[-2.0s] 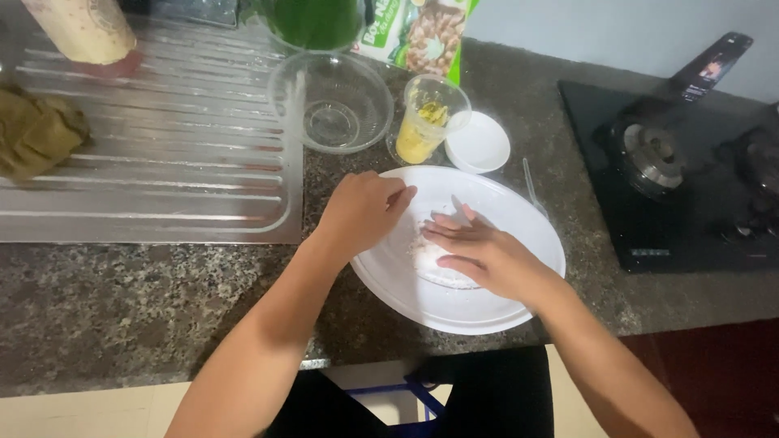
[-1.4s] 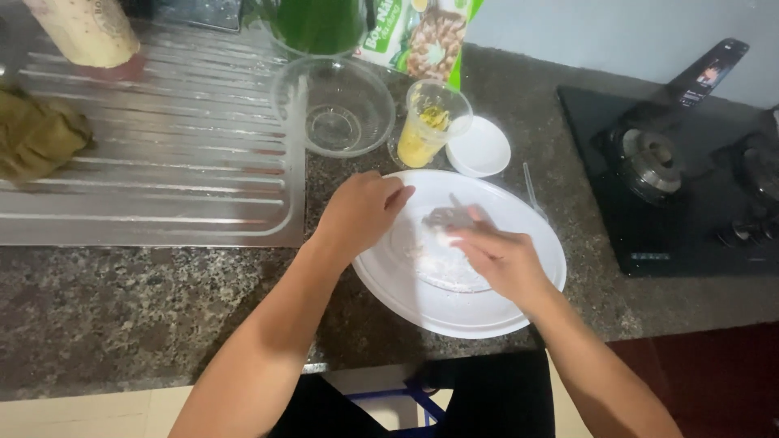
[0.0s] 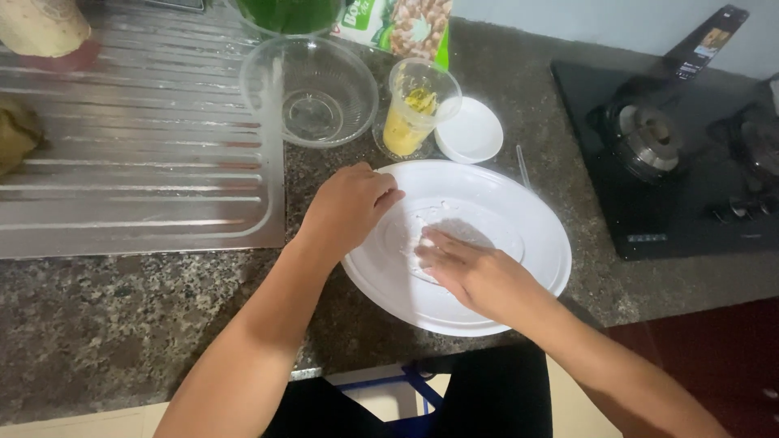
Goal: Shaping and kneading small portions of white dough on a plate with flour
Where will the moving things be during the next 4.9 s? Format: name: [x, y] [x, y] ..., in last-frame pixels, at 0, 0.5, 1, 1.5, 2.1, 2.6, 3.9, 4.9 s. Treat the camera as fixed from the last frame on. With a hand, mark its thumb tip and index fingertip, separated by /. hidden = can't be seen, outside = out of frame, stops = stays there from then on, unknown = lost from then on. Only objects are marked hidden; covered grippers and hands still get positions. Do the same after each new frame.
white dough lump: [426, 247] [489, 226] [457, 223] [448, 221] [440, 222] hidden [501, 226] [501, 226]
left hand: [391, 196]/[390, 194] [400, 204]/[396, 201] [443, 244]/[433, 214] [430, 248]/[433, 234] [417, 217]/[422, 217] [376, 182]/[368, 165] [369, 185]/[364, 191] [367, 186]/[362, 179]
right hand: [432, 272]/[418, 255] [482, 242]/[472, 222] [497, 249]/[466, 229] [461, 223]/[445, 198] [440, 246]/[434, 207] [432, 244]/[430, 209] [433, 296]/[442, 243] [456, 244]/[451, 217]

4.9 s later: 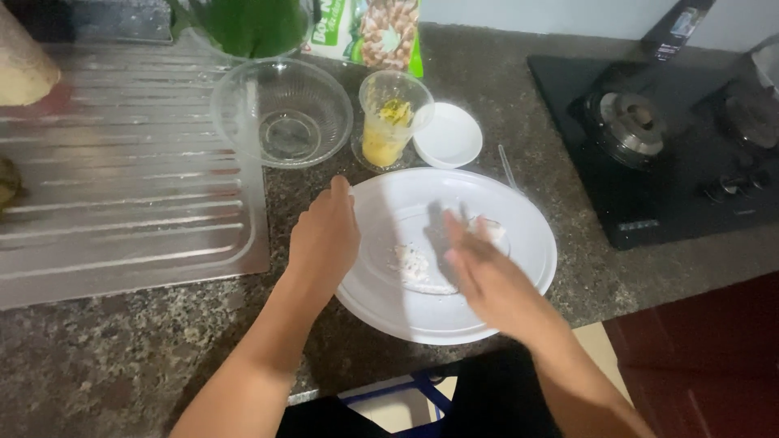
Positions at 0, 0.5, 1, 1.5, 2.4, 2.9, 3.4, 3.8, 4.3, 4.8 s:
small clump of white dough scraps: [411, 263] [411, 263] [411, 263] [411, 276] [422, 269] [413, 270] [404, 276] [406, 281] [406, 277] [420, 212]
left hand: [345, 202]/[341, 196] [345, 201]/[341, 196] [340, 200]/[336, 186] [340, 202]/[338, 200] [345, 199]/[344, 206] [347, 201]/[344, 206] [347, 200]/[345, 207] [343, 199]/[341, 209] [335, 198]/[333, 200] [350, 193]/[325, 184]
right hand: [434, 256]/[430, 227] [416, 264]/[388, 239] [452, 251]/[439, 230] [424, 287]/[404, 260] [440, 302]/[445, 262] [432, 304]/[426, 279] [410, 302]/[408, 244] [431, 296]/[399, 277] [422, 289]/[404, 289] [423, 214]/[417, 201]

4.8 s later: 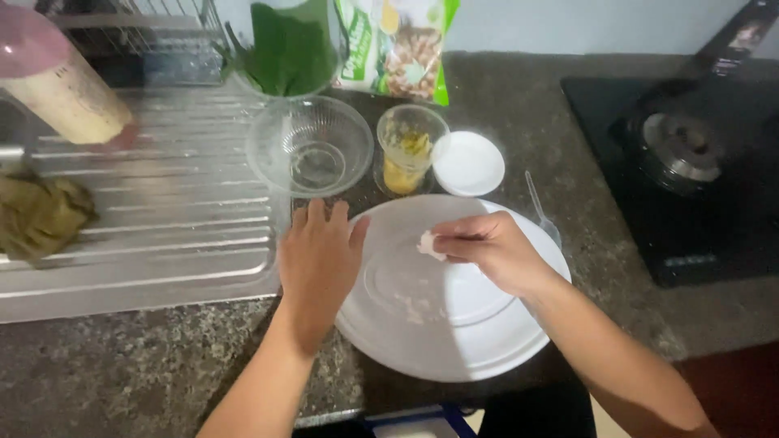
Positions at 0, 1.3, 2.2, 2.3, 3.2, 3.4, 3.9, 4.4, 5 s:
small clump of white dough scraps: [430, 245] [467, 236] [429, 216] [434, 219] [452, 238] [461, 243] [463, 250] [451, 233] [441, 236]
left hand: [366, 221]/[344, 212] [456, 252]/[468, 219] [429, 218]/[434, 225] [435, 220]/[444, 232] [457, 234]/[470, 250] [466, 239]/[480, 254] [470, 246]/[493, 250] [455, 227]/[475, 220] [445, 230]/[450, 235]
right hand: [438, 244]/[432, 231] [488, 212]/[468, 212] [487, 222]/[467, 207] [493, 225]/[473, 198] [505, 223]/[491, 186] [477, 252]/[468, 213] [465, 258]/[460, 241] [462, 257]/[451, 216] [501, 273]/[491, 249]

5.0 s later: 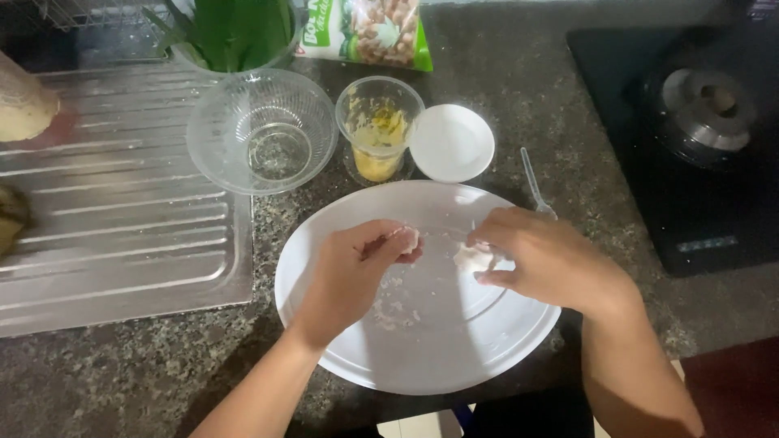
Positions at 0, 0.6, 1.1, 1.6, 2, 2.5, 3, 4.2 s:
white dough lump: [473, 258] [422, 230] [426, 233] [432, 241] [435, 244] [441, 249] [442, 240] [462, 199]
left hand: [412, 234]/[421, 236] [409, 243]/[423, 220] [414, 255]/[424, 225] [402, 254]/[421, 242] [419, 259]/[437, 224] [428, 269]/[446, 232] [418, 262]/[444, 225] [447, 219]/[456, 192]
right hand: [482, 276]/[473, 247] [432, 231]/[415, 227] [457, 234]/[420, 243] [445, 236]/[414, 256] [430, 259]/[408, 242] [430, 257]/[435, 274] [449, 245]/[424, 248] [484, 209]/[452, 213]

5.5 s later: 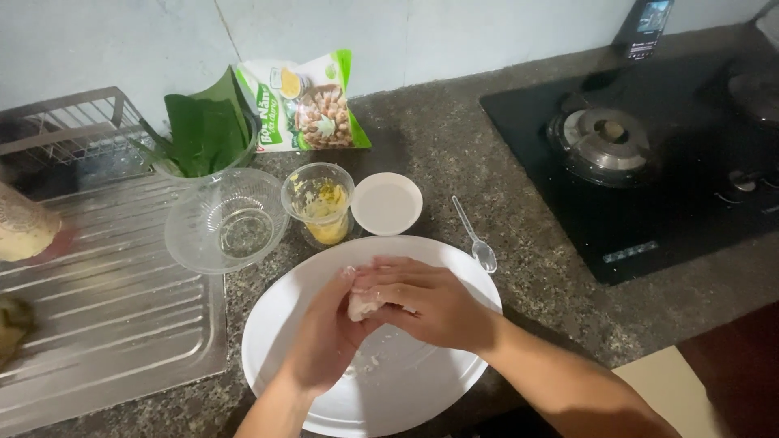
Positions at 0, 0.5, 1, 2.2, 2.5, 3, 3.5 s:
white dough lump: [364, 303] [360, 268] [371, 290] [367, 286] [359, 283] [372, 286] [362, 283]
left hand: [350, 271]/[384, 274] [360, 276]/[374, 254] [368, 299]/[377, 294] [383, 294]/[381, 285] [361, 278]/[371, 288] [373, 303]/[387, 300] [361, 288]/[369, 300]
right hand: [370, 309]/[360, 292] [385, 281]/[367, 259] [373, 312]/[357, 264] [386, 288]/[365, 271] [379, 298]/[351, 277] [379, 302]/[363, 272] [383, 297]/[356, 268]

